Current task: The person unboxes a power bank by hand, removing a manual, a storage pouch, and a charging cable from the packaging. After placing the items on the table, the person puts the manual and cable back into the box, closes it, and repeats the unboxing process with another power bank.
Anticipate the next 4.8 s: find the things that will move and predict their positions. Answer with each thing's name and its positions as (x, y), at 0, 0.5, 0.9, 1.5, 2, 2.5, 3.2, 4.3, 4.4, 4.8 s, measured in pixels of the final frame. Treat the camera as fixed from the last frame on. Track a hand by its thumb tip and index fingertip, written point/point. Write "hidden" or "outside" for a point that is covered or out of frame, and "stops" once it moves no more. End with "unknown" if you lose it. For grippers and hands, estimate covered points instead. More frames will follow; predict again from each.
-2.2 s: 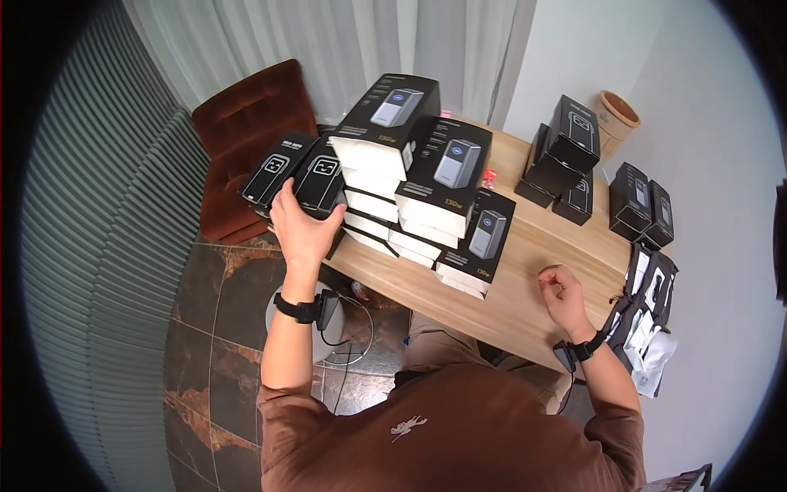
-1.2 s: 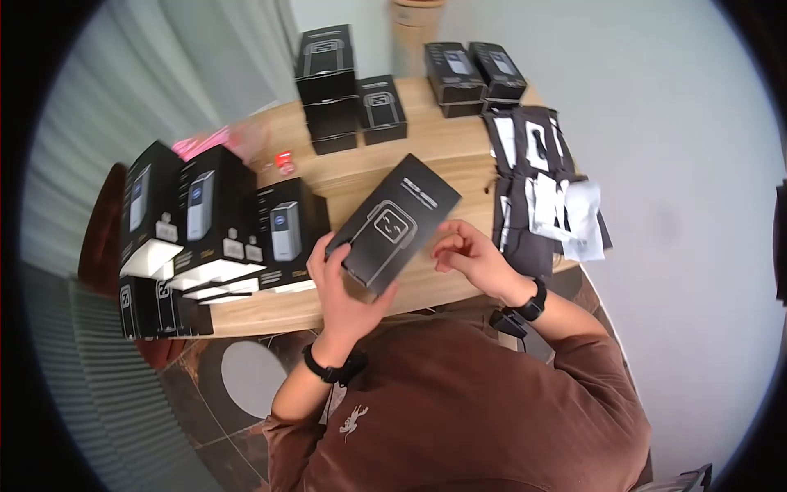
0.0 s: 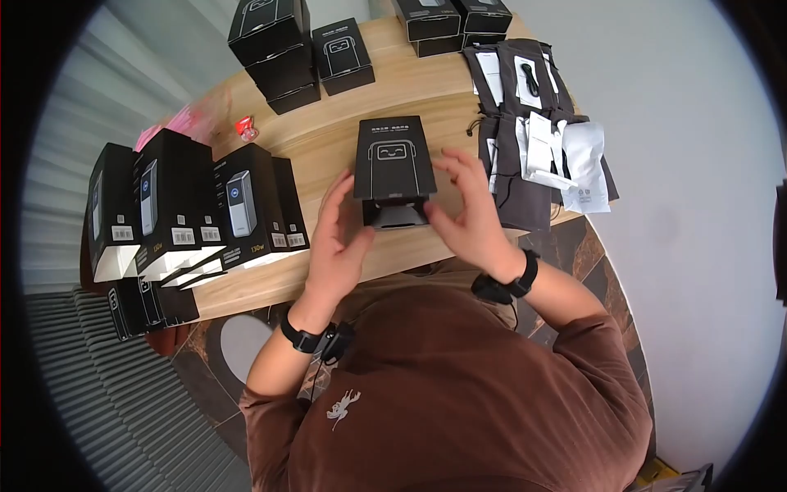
black flip-lid power bank box: (393, 170) (393, 168) (396, 172) (403, 171) (398, 174) (381, 158) stops
white paper manuals: (539, 145) (539, 145) (539, 145) (539, 145) (539, 145) (539, 145) (532, 153) (441, 182) (439, 182) (430, 190)
coiled black charging cable: hidden hidden hidden hidden hidden hidden hidden (431, 247) (432, 247) (413, 248)
left hand: (365, 228)/(350, 176) (394, 191)/(359, 148) (353, 196)/(331, 161) (392, 212)/(391, 194) (407, 241)/(396, 220) (436, 257)/(445, 242) (455, 262)/(465, 257) (409, 179)/(432, 156) (410, 180)/(432, 157) (409, 188)/(428, 165)
right hand: (434, 206)/(439, 158) (400, 90)/(394, 86) (424, 114)/(419, 90) (450, 182)/(451, 173) (521, 180)/(518, 153) (543, 185)/(542, 178) (526, 165)/(547, 124) (440, 191)/(451, 126) (436, 190)/(463, 111) (419, 204)/(415, 173)

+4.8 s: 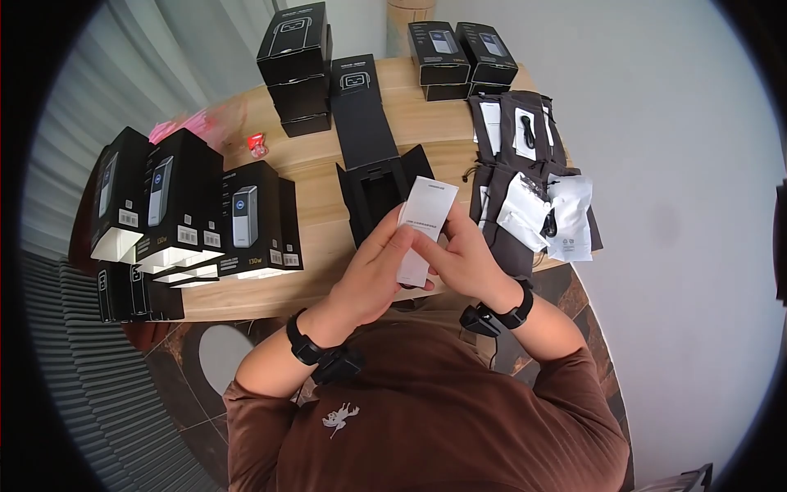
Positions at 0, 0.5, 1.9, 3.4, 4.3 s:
white paper manuals: (423, 229) (405, 210) (375, 196) hidden hidden
coiled black charging cable: (402, 280) (383, 279) (345, 279) (517, 244) (431, 270)
translucent white plastic bag: (524, 212) (524, 212) (524, 212) (494, 243) (416, 187)
left hand: (404, 224)/(424, 205) (404, 278)/(405, 250) (363, 281)/(338, 228) (482, 211)/(482, 193) (378, 217)/(379, 185)
right hand: (412, 240)/(411, 212) (414, 198)/(403, 173) (377, 253)/(363, 232) (521, 234)/(515, 224) (425, 237)/(414, 224)

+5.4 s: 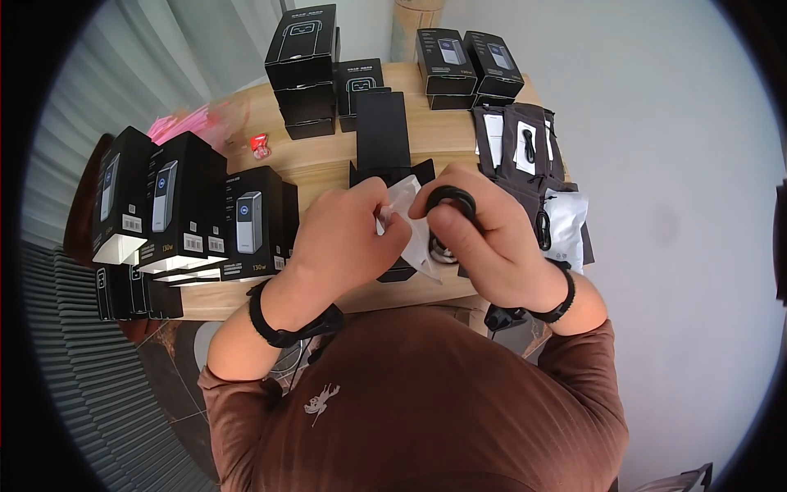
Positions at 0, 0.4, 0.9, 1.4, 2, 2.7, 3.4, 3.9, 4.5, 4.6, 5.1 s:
coiled black charging cable: (449, 221) (440, 247) (419, 245) (475, 223) (469, 180) hidden hidden hidden hidden hidden hidden
translucent white plastic bag: (411, 225) (415, 216) (407, 208) (418, 221) (437, 216) (445, 206) (434, 210) (429, 223) (422, 229) (417, 218) (424, 206)
left hand: (392, 218)/(378, 220) (392, 221)/(381, 226) (389, 220)/(375, 231) (433, 223)/(432, 210) (405, 197)/(409, 202) (420, 191)/(437, 177) (415, 194)/(433, 183) (419, 186)/(429, 177) (408, 209)/(426, 200) (406, 191)/(420, 181) (404, 193)/(421, 192)
right hand: (429, 222)/(416, 212) (428, 243)/(425, 228) (413, 288)/(410, 254) (479, 256)/(457, 208) (492, 223)/(472, 163) (489, 200)/(451, 162) (459, 178)/(470, 164) (465, 163)/(475, 156) (443, 185)/(451, 182) (449, 171)/(458, 166) (443, 165)/(442, 156)

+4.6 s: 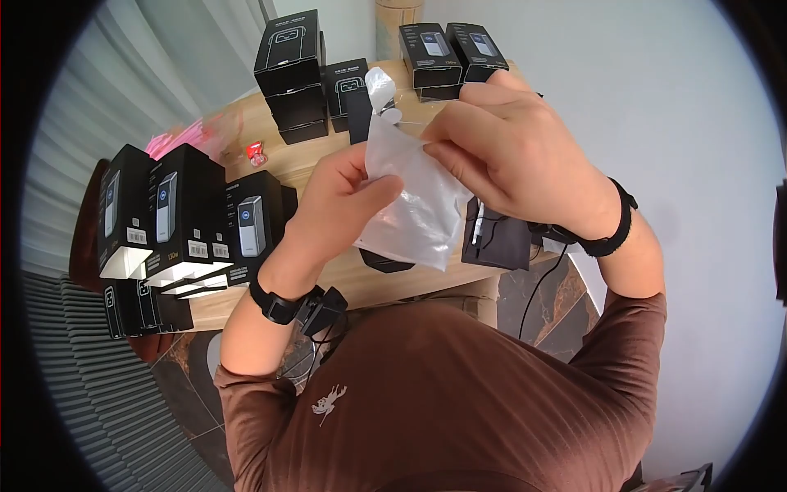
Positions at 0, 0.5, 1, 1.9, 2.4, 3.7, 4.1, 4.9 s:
translucent white plastic bag: (412, 200) (417, 189) (398, 173) (406, 166) (431, 199) (488, 252) (556, 206) (518, 230)
left hand: (398, 175)/(411, 165) (398, 178)/(414, 177) (372, 170)/(381, 166) (385, 177)/(396, 169) (411, 200)/(421, 180) (500, 265)/(495, 235) (487, 282)/(497, 261) (496, 239)/(496, 221)
right hand: (436, 148)/(444, 143) (430, 144)/(427, 134) (406, 154)/(396, 148) (420, 157)/(406, 148) (456, 193)/(435, 184) (493, 280)/(518, 227) (549, 223)/(548, 200) (539, 231)/(526, 223)

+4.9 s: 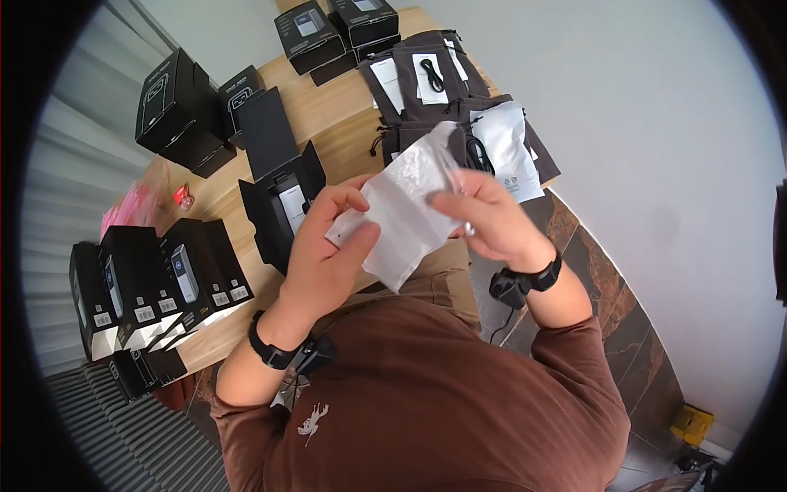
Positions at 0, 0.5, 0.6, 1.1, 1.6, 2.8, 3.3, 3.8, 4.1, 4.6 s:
coiled black charging cable: hidden hidden hidden hidden hidden hidden hidden (379, 308) (352, 312) hidden
translucent white plastic bag: (403, 209) (384, 217) (392, 227) (372, 252) (366, 241) (394, 225) (393, 225) (359, 309) (335, 316) (371, 279)
thin black cord: (440, 174) (440, 174) (440, 174) (440, 174) (414, 182) hidden hidden hidden hidden hidden
left hand: (375, 229)/(368, 209) (395, 229)/(384, 226) (392, 230)/(380, 230) (360, 249)/(366, 248) (359, 235)/(347, 232) (393, 241)/(371, 180) (370, 214)/(366, 190) (322, 241)/(321, 266) (305, 271)/(313, 291) (346, 237)/(339, 228)
right hand: (435, 201)/(415, 197) (384, 255)/(399, 238) (388, 270)/(401, 248) (413, 242)/(399, 215) (432, 180)/(439, 174) (397, 224)/(387, 216) (397, 229)/(390, 224) (438, 130)/(437, 112) (438, 137)/(433, 121) (399, 160)/(392, 149)

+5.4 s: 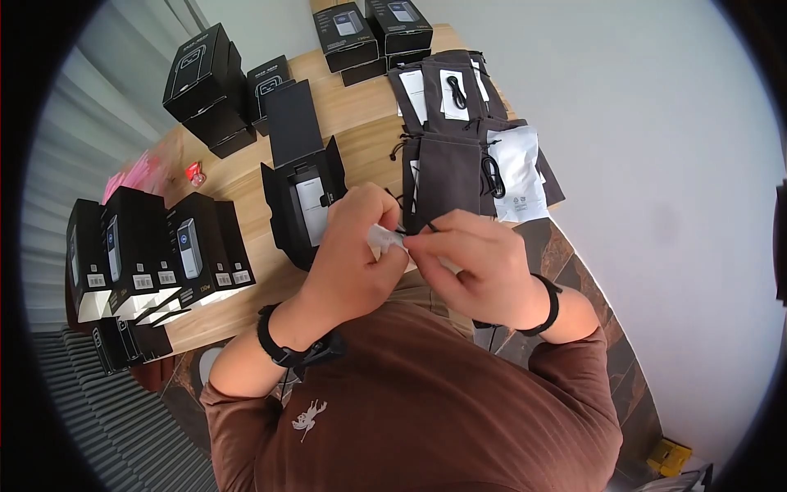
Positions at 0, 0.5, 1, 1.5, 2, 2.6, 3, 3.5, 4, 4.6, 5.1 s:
coiled black charging cable: hidden hidden (393, 292) (359, 289) hidden hidden hidden hidden hidden hidden hidden
translucent white plastic bag: (386, 241) (408, 250) (379, 295) (351, 296) (348, 335) (335, 350) (344, 382) (348, 365) (345, 357) (352, 290) (411, 190)
dark gray drawstring pouch: (448, 178) (448, 178) (448, 178) (453, 184) (402, 225) (407, 267) (420, 303) (414, 274) (409, 274) (434, 202) hidden
thin black cord: (412, 219) (423, 212) (443, 153) (456, 112) (385, 219) (437, 260) hidden hidden hidden hidden hidden
left hand: (383, 245)/(388, 225) (388, 243)/(395, 231) (373, 266)/(377, 258) (348, 202)/(364, 212) (402, 256)/(402, 237) (391, 259)/(391, 262) (385, 304)/(375, 303) (391, 275)/(376, 278) (389, 251)/(386, 262) (264, 153)/(290, 219) (378, 224)/(389, 188)
right hand: (424, 255)/(411, 242) (432, 247)/(424, 235) (460, 153)/(455, 133) (477, 137)/(474, 133) (443, 247)/(424, 228) (455, 283)/(452, 285) (474, 343)/(449, 311) (470, 305)/(464, 291) (428, 305)/(430, 276) (448, 177)/(438, 128) (448, 176)/(413, 174)

